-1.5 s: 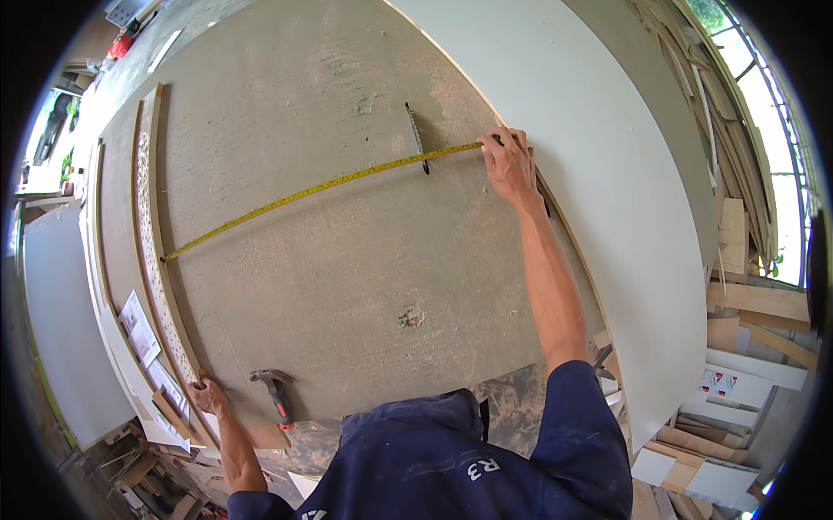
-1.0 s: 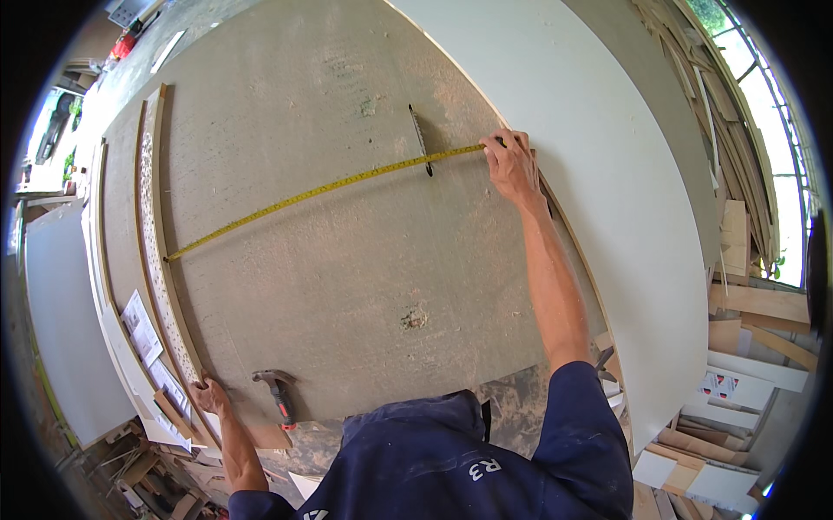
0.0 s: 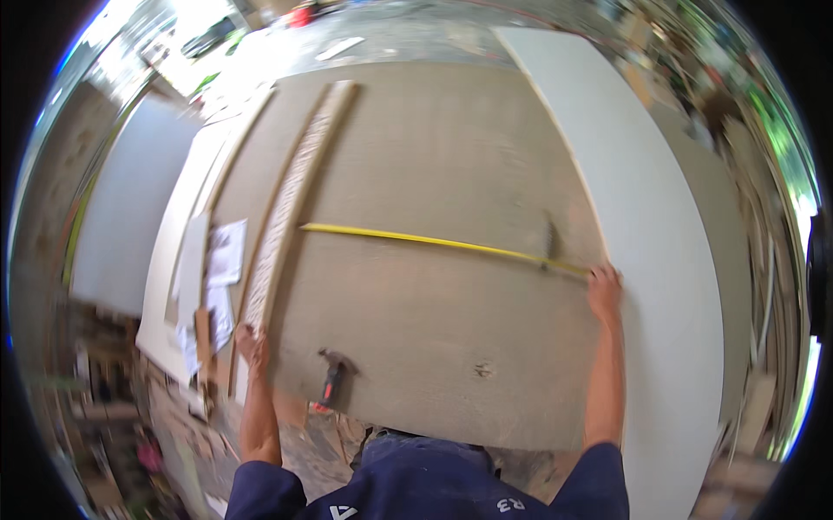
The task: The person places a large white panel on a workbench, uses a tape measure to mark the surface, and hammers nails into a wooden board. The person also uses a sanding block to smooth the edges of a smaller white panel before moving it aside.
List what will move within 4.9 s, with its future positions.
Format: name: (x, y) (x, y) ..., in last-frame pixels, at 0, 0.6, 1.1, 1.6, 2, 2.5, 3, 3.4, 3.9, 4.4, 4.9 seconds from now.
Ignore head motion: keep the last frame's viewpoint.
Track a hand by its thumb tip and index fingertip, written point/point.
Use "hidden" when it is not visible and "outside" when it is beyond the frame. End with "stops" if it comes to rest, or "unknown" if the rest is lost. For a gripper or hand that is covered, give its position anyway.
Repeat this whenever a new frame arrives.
black tape measure with yellow blade: (597, 274) (543, 355) (240, 373) (220, 322) stops
claw hammer with red and black handle: (332, 378) (332, 378) (332, 378) (332, 378) (359, 379) (265, 365) (248, 352) (256, 353) (276, 258) (270, 238) (302, 185)
long wooden board with nail holes: (281, 224) (296, 242) (334, 244) stops
left hand: (261, 326)/(251, 330) (257, 397)/(264, 398) (226, 396)/(234, 389) (230, 325)/(216, 311) (234, 311)/(215, 291) (286, 274)/(285, 251) (285, 273)/(285, 251) (285, 272)/(282, 249) (289, 281)/(271, 249) stops
right hand: (592, 279)/(591, 270) (539, 352)/(543, 343) (242, 378)/(234, 358) (324, 377)/(336, 366) (349, 384)/(366, 384) (262, 374)/(273, 361) (250, 364)/(253, 349) (256, 361)/(264, 351) (271, 266)/(286, 262) (265, 244)/(276, 236) (300, 192)/(308, 196)

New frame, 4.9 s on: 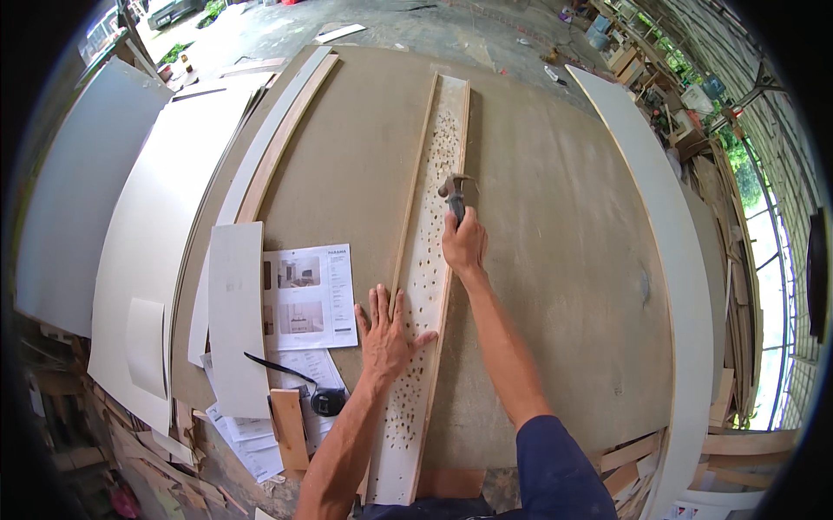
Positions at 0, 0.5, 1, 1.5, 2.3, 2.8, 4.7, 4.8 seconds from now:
claw hammer with red and black handle: (457, 204) (444, 118) (450, 104) (445, 104) (437, 130) (381, 281) hidden hidden
large white panel: (687, 299) (687, 299) (687, 299) (687, 299) (687, 299) (687, 299) (663, 398) (663, 397)
right hand: (449, 213)/(456, 219) (439, 126)/(450, 131) (444, 115)/(458, 120) (444, 109)/(458, 112) (429, 141)/(440, 151) (364, 291)/(377, 279) (638, 475)/(634, 476) (640, 479)/(638, 482)

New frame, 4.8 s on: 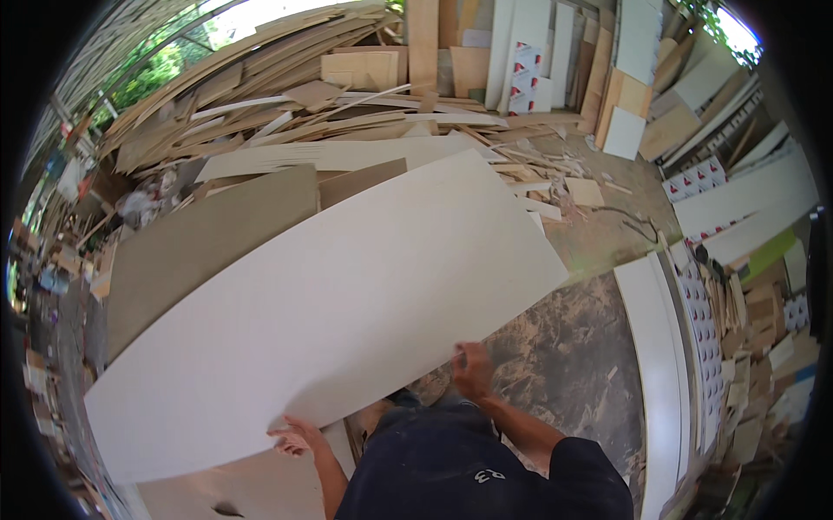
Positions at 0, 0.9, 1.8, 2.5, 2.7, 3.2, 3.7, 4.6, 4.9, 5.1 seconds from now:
large white panel: (332, 302) (351, 323) (396, 281) (264, 349) (227, 360) (226, 343) (302, 288) (280, 379) (306, 407) (324, 415)
left hand: (285, 413)/(269, 430) (310, 409)/(289, 426) (317, 398)/(295, 416) (273, 434)/(269, 444) (249, 435)/(254, 447) (219, 443)/(224, 439) (217, 423)/(225, 421) (324, 453)/(334, 447) (385, 451)/(390, 443) (414, 439)/(418, 430)
right hand: (459, 355)/(467, 344) (460, 174)/(480, 165) (555, 279)/(557, 277) (481, 323)/(464, 326) (466, 316)/(453, 320) (468, 287)/(454, 289) (470, 235)/(462, 249) (489, 168)/(497, 181) (436, 174)/(448, 176) (411, 186)/(423, 183)

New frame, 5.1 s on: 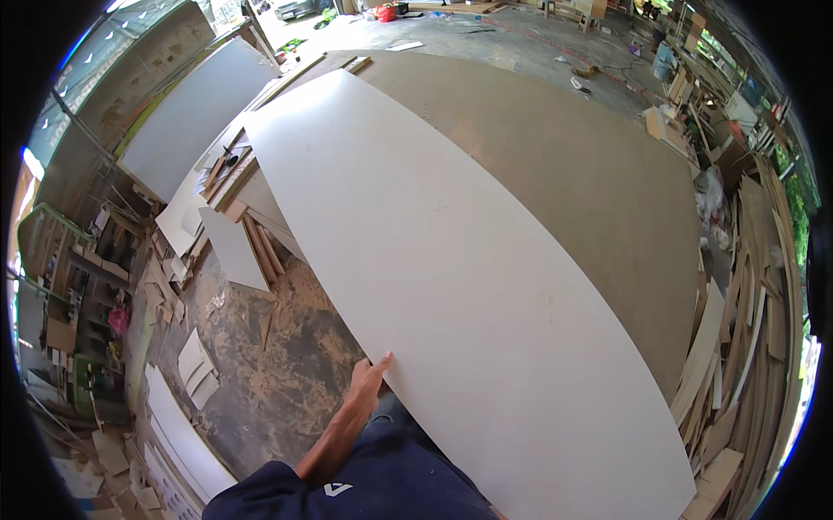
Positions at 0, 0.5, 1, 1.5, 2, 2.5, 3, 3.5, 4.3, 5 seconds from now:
large white panel: (462, 292) (451, 297) (504, 327) (494, 296) (449, 279) (394, 254) (347, 218) (312, 203) (348, 225) (330, 213)
wooden sanding block: hidden hidden hidden hidden (219, 172) (219, 172) (219, 172) (219, 172) (219, 172) (228, 221)
left hand: (388, 354)/(393, 360) (394, 399)/(399, 403) (464, 425)/(464, 425) (498, 413)/(494, 413) (367, 375)/(377, 379) (273, 306)/(282, 308) (232, 241)/(234, 241) (244, 243)/(248, 241) (229, 174)/(221, 168) (228, 226)/(231, 201)
right hand: (588, 488)/(582, 498) (602, 466)/(601, 476) (623, 462)/(627, 471) (658, 445)/(667, 453) (445, 329)/(469, 304) (333, 254)/(351, 228) (287, 209)/(295, 187) (271, 206)/(280, 187) (290, 289)/(297, 297) (280, 271)/(285, 266)

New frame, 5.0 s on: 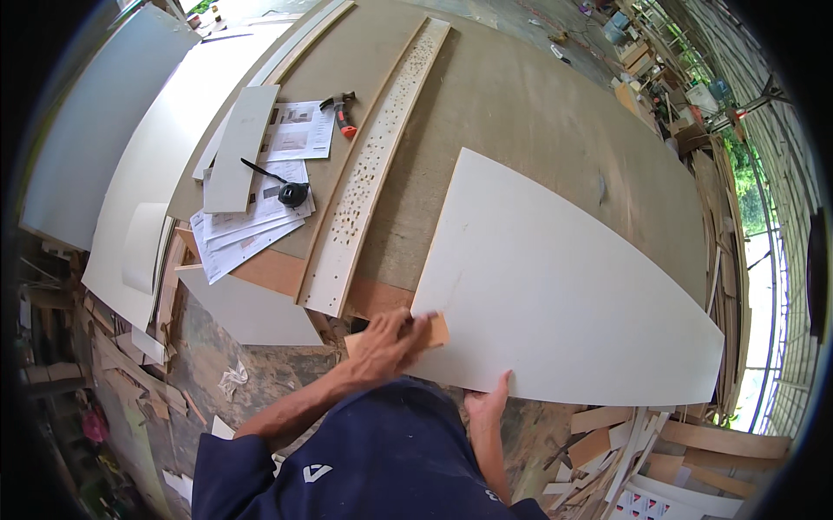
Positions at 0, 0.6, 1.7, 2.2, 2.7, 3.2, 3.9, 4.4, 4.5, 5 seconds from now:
large white panel: (566, 292) (580, 296) (579, 312) (584, 301) (576, 276) (566, 288) (573, 299) stops
wooden sanding block: (401, 337) (455, 156) (451, 162) (434, 235) (429, 256) (438, 210) (293, 281) (276, 206) (269, 198) (268, 203)
left hand: (407, 346)/(416, 307) (472, 168)/(469, 138) (461, 156)/(455, 144) (443, 231)/(440, 208) (435, 257)/(434, 231) (443, 212)/(441, 196) (299, 285)/(285, 261) (287, 204)/(271, 183) (281, 197)/(262, 179) (268, 313)/(245, 305)
right hand: (510, 369)/(491, 354) (524, 392)/(507, 377) (521, 410)/(503, 392) (522, 406)/(505, 389) (535, 361)/(519, 346) (522, 372)/(505, 359) (503, 360)/(487, 345) (486, 374)/(478, 386) (494, 338)/(495, 340) (444, 233)/(460, 200)

